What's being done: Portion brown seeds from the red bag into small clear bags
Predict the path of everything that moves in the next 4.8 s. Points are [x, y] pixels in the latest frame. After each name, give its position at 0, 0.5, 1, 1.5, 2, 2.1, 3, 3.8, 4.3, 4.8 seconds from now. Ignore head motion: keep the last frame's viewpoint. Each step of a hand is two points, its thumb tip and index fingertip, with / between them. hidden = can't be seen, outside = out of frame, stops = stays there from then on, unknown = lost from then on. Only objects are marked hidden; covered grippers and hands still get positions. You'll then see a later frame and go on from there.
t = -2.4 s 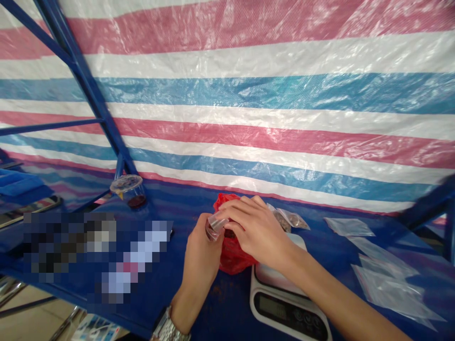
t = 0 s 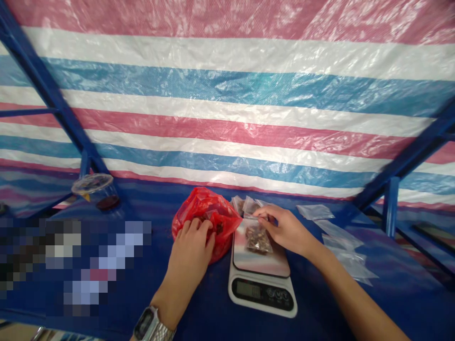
small clear zip bag: [257, 237] [257, 238] [257, 238] [257, 238] [257, 238] [257, 238] [258, 237] [236, 268] [234, 295] [199, 251]
tiny clear measuring cup: hidden [203, 212] [203, 212] [203, 212] [203, 212] [203, 212] [203, 212] [203, 212] [195, 213] [197, 219]
left hand: [210, 233]/[212, 230] [213, 234]/[214, 236] [213, 233]/[219, 230] [231, 237]/[227, 215] unknown
right hand: [260, 219]/[254, 219] [272, 206]/[267, 210] [280, 201]/[274, 201] [273, 207]/[268, 210] [273, 208]/[269, 213] [270, 210]/[268, 217] [262, 215]/[260, 219] [249, 248]/[248, 246] [204, 213]/[199, 214] [207, 219]/[196, 218]

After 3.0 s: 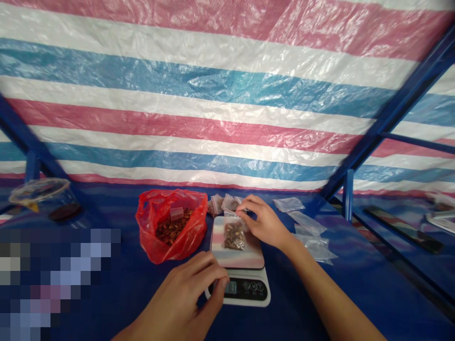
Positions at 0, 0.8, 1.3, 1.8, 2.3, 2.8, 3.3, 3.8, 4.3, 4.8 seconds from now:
small clear zip bag: [235, 233] [207, 268] [205, 296] [169, 256] [142, 227] [159, 230] [160, 229] [141, 222] [151, 223] [183, 227]
tiny clear measuring cup: [176, 213] [176, 213] [170, 215] [174, 221] [180, 216] [169, 219] [168, 221] [178, 210] hidden hidden
left hand: [222, 278]/[229, 291] [235, 267]/[228, 280] [208, 308]/[201, 306] unknown
right hand: [238, 211]/[237, 216] [219, 246]/[219, 244] [179, 215]/[174, 216] [183, 220]/[172, 220] [183, 219]/[175, 214] [161, 228]/[152, 219] [156, 229]/[142, 218] [170, 217]/[163, 207] [150, 254]/[150, 240] [195, 226]/[195, 228]

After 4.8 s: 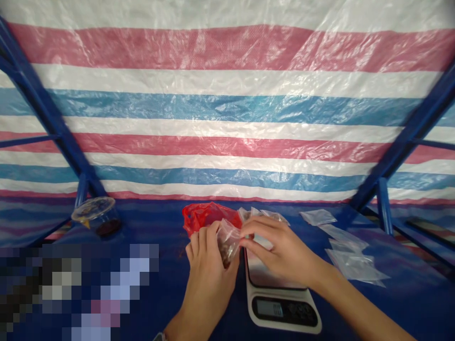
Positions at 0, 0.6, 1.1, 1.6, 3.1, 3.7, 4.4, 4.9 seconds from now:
small clear zip bag: [227, 242] [267, 256] [269, 257] [269, 257] [256, 256] [261, 250] [263, 256] [266, 235]
left hand: [229, 247]/[221, 223] [241, 263]/[249, 246] [240, 261]/[246, 252] [238, 258]/[245, 253] [249, 248]/[252, 251] [249, 241]/[252, 242] [247, 243]/[252, 249] [221, 237]/[225, 241]
right hand: [242, 241]/[240, 242] [278, 225]/[271, 225] [285, 212]/[280, 216] [280, 217]/[277, 224] [261, 242]/[255, 231] [263, 237]/[261, 225] [263, 237]/[264, 223] [274, 219]/[273, 208]

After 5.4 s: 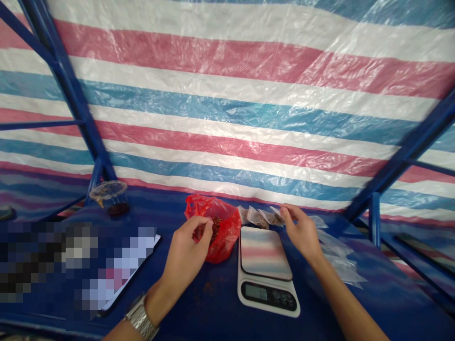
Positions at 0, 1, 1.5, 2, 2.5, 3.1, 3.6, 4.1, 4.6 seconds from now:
small clear zip bag: [317, 222] [302, 221] [303, 208] [252, 242] [249, 241] [242, 236] [235, 233] [237, 246] [196, 234]
left hand: [212, 222]/[214, 227] [208, 222]/[210, 226] [222, 228]/[226, 233] [253, 253]/[252, 226] [249, 249]/[246, 225] [240, 240]/[239, 222] [233, 238]/[233, 217] [231, 251]/[235, 227] [200, 241]/[198, 233]
right hand: [283, 208]/[282, 206] [299, 222]/[302, 218] [303, 213]/[303, 215] [253, 247]/[257, 253] [255, 242]/[259, 249] [274, 220]/[275, 225] [283, 212]/[286, 218] [248, 217]/[249, 220] [209, 226]/[206, 224]

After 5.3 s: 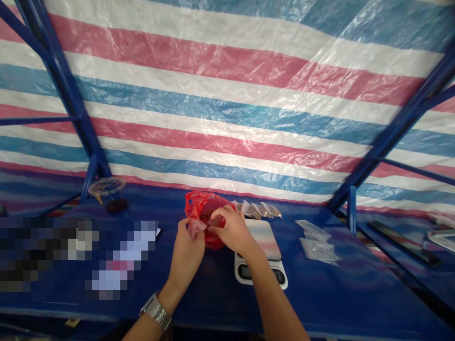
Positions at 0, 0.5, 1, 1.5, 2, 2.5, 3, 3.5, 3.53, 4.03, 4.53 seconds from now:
small clear zip bag: [196, 227] [204, 227] [201, 225] [201, 223] [204, 218] [210, 221] stops
left hand: [198, 230]/[194, 221] [207, 233]/[203, 220] [205, 228]/[200, 217] [203, 227]/[198, 214] [200, 224]/[200, 207] [211, 226]/[208, 213] [211, 226]/[211, 215] stops
right hand: [212, 227]/[211, 223] [220, 226]/[213, 221] [219, 226]/[213, 220] [215, 232]/[213, 227] [219, 212]/[216, 214] [217, 213]/[215, 211] [216, 223]/[214, 216] [215, 223]/[212, 212] [216, 223]/[213, 212] [218, 219]/[217, 213] [218, 221]/[214, 216]

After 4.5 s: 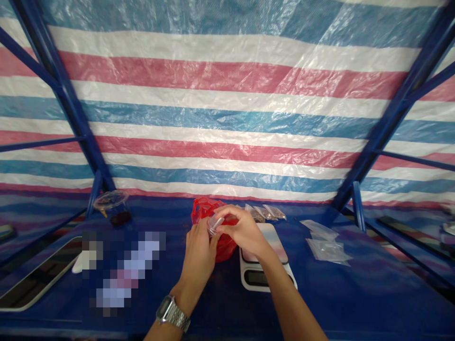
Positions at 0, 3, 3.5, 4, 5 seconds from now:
small clear zip bag: [212, 228] [193, 229] [195, 228] [195, 223] [208, 223]
left hand: [216, 229]/[216, 222] [199, 242]/[199, 226] [204, 241]/[203, 223] [206, 226]/[200, 214] [211, 227]/[208, 217]

